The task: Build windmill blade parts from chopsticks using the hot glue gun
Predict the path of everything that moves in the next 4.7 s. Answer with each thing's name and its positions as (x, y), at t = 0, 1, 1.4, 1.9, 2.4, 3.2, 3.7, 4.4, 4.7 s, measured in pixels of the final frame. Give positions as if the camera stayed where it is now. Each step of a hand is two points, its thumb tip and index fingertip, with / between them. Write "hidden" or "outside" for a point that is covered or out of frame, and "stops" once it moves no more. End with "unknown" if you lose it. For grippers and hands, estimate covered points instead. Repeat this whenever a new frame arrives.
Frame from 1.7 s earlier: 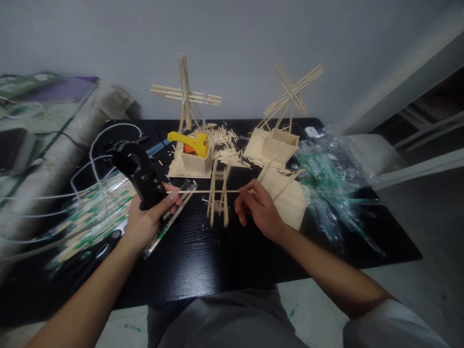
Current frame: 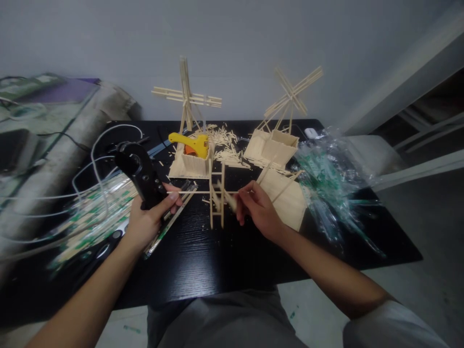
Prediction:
chopstick windmill rotor on axle: (218, 194) (219, 196) (217, 195) (217, 195) (220, 199) (216, 199) (213, 200) (212, 207) (218, 213)
black cutting shears: (143, 177) (141, 177) (140, 177) (140, 177) (142, 175) (139, 175) (137, 174) (141, 176) (156, 178)
left hand: (181, 192)/(179, 192) (180, 193)/(177, 194) (179, 192)/(177, 194) (179, 189)/(175, 193) (176, 190)/(174, 193) (177, 189)/(174, 191) (177, 190)/(173, 187) (181, 192)/(177, 192) (191, 195)/(186, 197)
right hand: (238, 188)/(243, 195) (238, 188)/(244, 196) (237, 189)/(245, 196) (236, 191)/(242, 198) (238, 189)/(241, 197) (230, 199)/(231, 201) (228, 200)/(229, 206) (218, 218)/(223, 196) (218, 219)/(221, 204)

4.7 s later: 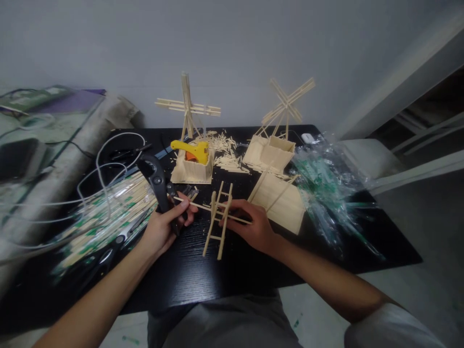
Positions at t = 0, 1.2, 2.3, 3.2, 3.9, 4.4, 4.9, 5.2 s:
chopstick windmill rotor on axle: (218, 217) (256, 161) (253, 155) (189, 181) (154, 180) (160, 180) (174, 180) (174, 180)
black cutting shears: (158, 184) (193, 120) (216, 120) (110, 161) (82, 184) (70, 186) (114, 193) (182, 221)
square chopstick base with triangular supports: (278, 201) (278, 201) (278, 201) (262, 218) (244, 219) stops
clear and green chopstick wrapper: hidden hidden hidden (284, 249) (263, 255) stops
left hand: (192, 199)/(187, 202) (226, 137)/(218, 142) (226, 138)/(229, 138) (142, 177)/(138, 180) (118, 188)/(112, 184) (110, 193)/(105, 193) (140, 207)/(133, 212) (186, 232)/(176, 211)
right hand: (218, 223)/(221, 208) (301, 181)/(311, 165) (292, 177)/(288, 175) (272, 194)/(267, 193) (249, 199)/(247, 196) stops

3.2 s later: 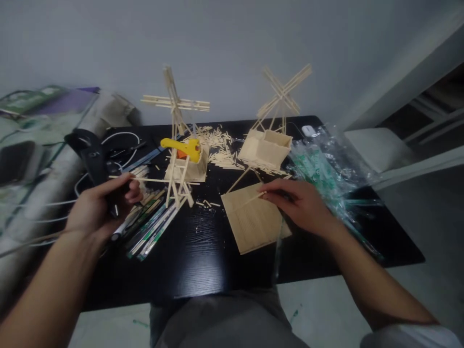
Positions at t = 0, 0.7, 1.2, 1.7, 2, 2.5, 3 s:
chopstick windmill rotor on axle: (178, 182) (145, 181) (151, 181) (164, 182) stops
black cutting shears: (96, 164) (75, 187) (62, 190) (104, 195) (176, 220) (183, 222) (180, 226)
square chopstick base with triangular supports: (254, 217) (235, 218) (237, 219) (237, 218) (237, 219) (238, 217) (238, 215)
clear and green chopstick wrapper: (278, 246) (258, 251) stops
left hand: (131, 179)/(126, 182) (111, 189)/(104, 186) (103, 194)/(97, 194) (131, 208)/(126, 212) (179, 231)/(170, 210) (183, 231)/(179, 203) (179, 174)/(182, 170)
right hand: (262, 194)/(256, 193) (237, 200)/(236, 196) (237, 202)/(237, 196) stops

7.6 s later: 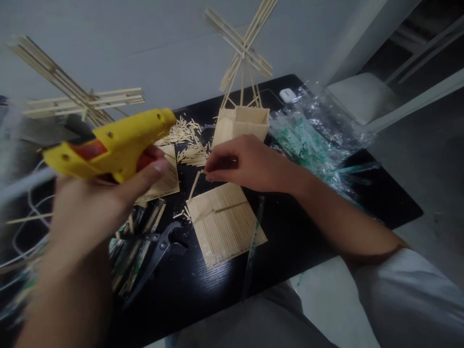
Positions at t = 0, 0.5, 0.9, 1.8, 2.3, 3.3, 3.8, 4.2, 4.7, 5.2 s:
yellow hot glue gun: hidden (160, 157) (161, 158) (166, 160) (171, 160) (162, 160) stops

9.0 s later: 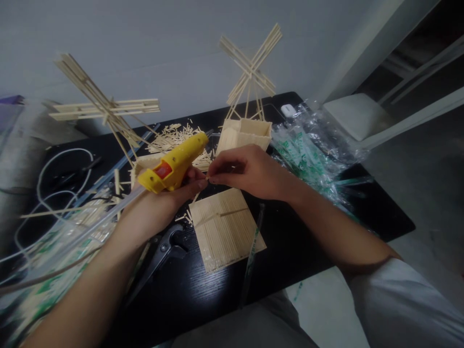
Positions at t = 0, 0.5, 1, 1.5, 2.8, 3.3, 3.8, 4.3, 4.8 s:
yellow hot glue gun: (174, 164) (174, 165) (174, 164) (174, 164) (164, 159) (133, 154) (126, 154) (116, 154) (117, 159)
left hand: (207, 179)/(193, 181) (206, 179)/(193, 182) (205, 180)/(193, 182) (206, 179)/(194, 181) (199, 173)/(186, 174) (165, 162)/(163, 163) unknown
right hand: (210, 180)/(209, 179) (210, 180)/(209, 179) (211, 179)/(209, 179) (210, 180)/(209, 178) (222, 124)/(235, 142) (210, 153)/(220, 149) (207, 161)/(214, 145) (241, 118)/(240, 118) (226, 146)/(238, 146)

